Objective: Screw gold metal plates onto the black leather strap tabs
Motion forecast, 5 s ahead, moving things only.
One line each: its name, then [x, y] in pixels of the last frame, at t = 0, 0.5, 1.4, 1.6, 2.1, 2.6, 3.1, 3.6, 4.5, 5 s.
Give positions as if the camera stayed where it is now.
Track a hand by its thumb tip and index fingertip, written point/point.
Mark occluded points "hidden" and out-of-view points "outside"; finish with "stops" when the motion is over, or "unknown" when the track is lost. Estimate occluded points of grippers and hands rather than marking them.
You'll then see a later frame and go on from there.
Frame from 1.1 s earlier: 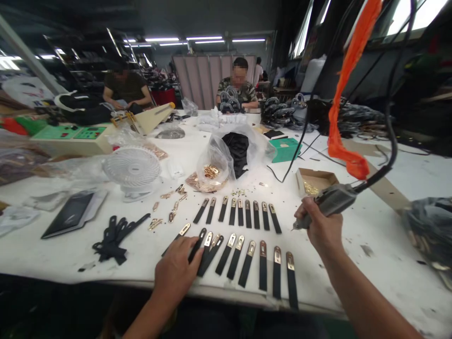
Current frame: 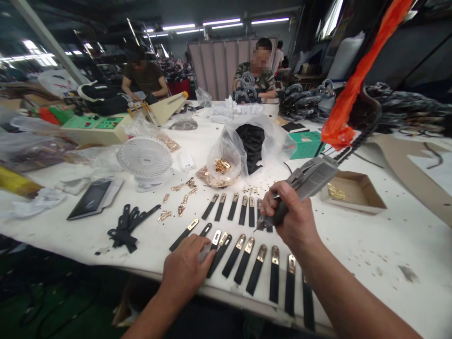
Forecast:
grey electric screwdriver: [302, 186] [293, 179] [294, 184] [292, 186] [294, 187] [286, 190] [283, 188] [266, 190] [238, 201] [234, 208]
left hand: [209, 250]/[209, 247] [209, 248]/[209, 248] [247, 239]/[246, 244] [247, 239]/[247, 247] [247, 241]/[248, 247] [224, 241]/[222, 240] [225, 241]/[227, 245] [226, 243]/[227, 248] [225, 245]/[226, 250] [222, 245]/[226, 247]
right hand: [279, 184]/[276, 196] [269, 180]/[265, 192] [274, 183]/[267, 195] [273, 186]/[265, 197] [275, 187]/[266, 196] [264, 192]/[258, 201] [256, 192]/[255, 207] [242, 194]/[244, 208] [215, 207]/[224, 215] [212, 217]/[222, 225]

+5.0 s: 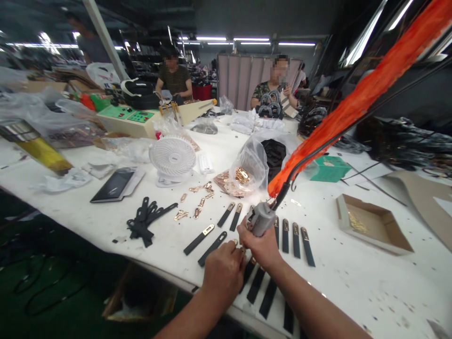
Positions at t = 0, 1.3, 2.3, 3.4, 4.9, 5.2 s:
grey electric screwdriver: [260, 219] [269, 216] stops
right hand: [237, 225]/[246, 235] [242, 221]/[248, 228] [247, 217]/[251, 226] [244, 219]/[247, 227] stops

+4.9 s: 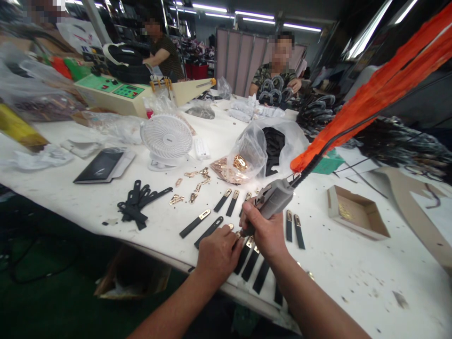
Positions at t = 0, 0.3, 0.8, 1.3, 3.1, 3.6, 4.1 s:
grey electric screwdriver: [270, 201] [271, 201] [275, 201] [268, 199] hidden [403, 209] [387, 215]
left hand: [240, 238]/[237, 245] [240, 238]/[237, 245] [240, 238]/[237, 246] [238, 237]/[237, 243] [235, 232]/[233, 237] unknown

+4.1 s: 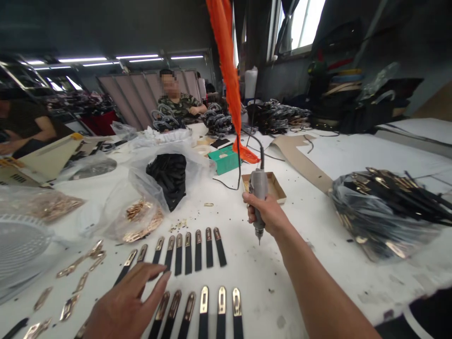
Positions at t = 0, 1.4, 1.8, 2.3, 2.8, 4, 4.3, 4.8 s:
grey electric screwdriver: [259, 200] [261, 194] [256, 205] [246, 218] [248, 216] [192, 254] [122, 310] outside
gold metal plate: [208, 204] [210, 202] [155, 243] [108, 329] [112, 325] [109, 328] stops
left hand: [163, 277]/[162, 274] [210, 203]/[211, 205] [153, 242]/[158, 244] [102, 325]/[108, 326] [105, 324]/[112, 325] outside outside outside
right hand: [242, 193]/[247, 201] [245, 190]/[249, 199] [240, 200]/[244, 206] [229, 214]/[234, 219] [232, 212]/[236, 218] [164, 242]/[184, 244] [69, 310]/[126, 290] outside/[102, 314]

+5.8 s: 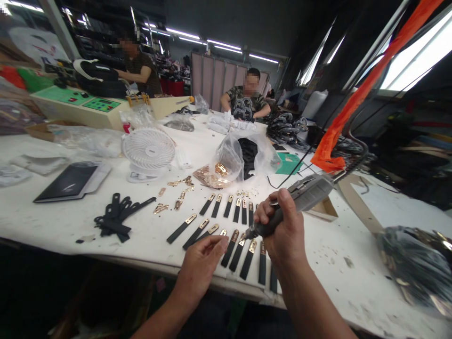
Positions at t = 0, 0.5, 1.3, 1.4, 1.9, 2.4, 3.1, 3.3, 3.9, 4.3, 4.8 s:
grey electric screwdriver: [295, 202] [242, 180] [222, 184] [222, 184] [217, 187] [208, 192] [203, 187] [223, 180] [255, 162] [249, 165] [242, 159]
left hand: [227, 240]/[228, 244] [205, 226]/[207, 226] [205, 226]/[206, 229] [205, 227]/[206, 229] [203, 226]/[204, 233] [200, 227]/[204, 230] [198, 224]/[203, 226] [200, 221]/[202, 229] [205, 202]/[203, 208] [212, 190]/[211, 193] [212, 194]/[212, 193]
right hand: [282, 189]/[274, 202] [225, 174]/[228, 186] [206, 182]/[210, 196] [206, 183]/[209, 197] [198, 189]/[204, 200] [191, 201]/[200, 206] [183, 196]/[194, 199] [205, 180]/[211, 190] [243, 159]/[243, 168] [237, 162]/[239, 172] [230, 157]/[232, 167]

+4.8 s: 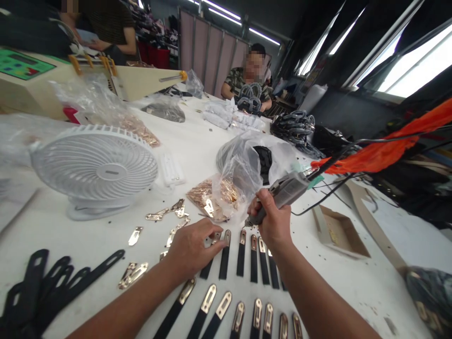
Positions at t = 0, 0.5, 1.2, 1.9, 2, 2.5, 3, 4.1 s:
grey electric screwdriver: [280, 196] [258, 200] [259, 202] stops
right hand: [260, 190]/[259, 202] [232, 194]/[234, 208] [233, 198]/[235, 210] [229, 202]/[232, 212] [229, 203]/[232, 212] [230, 200]/[234, 211] stops

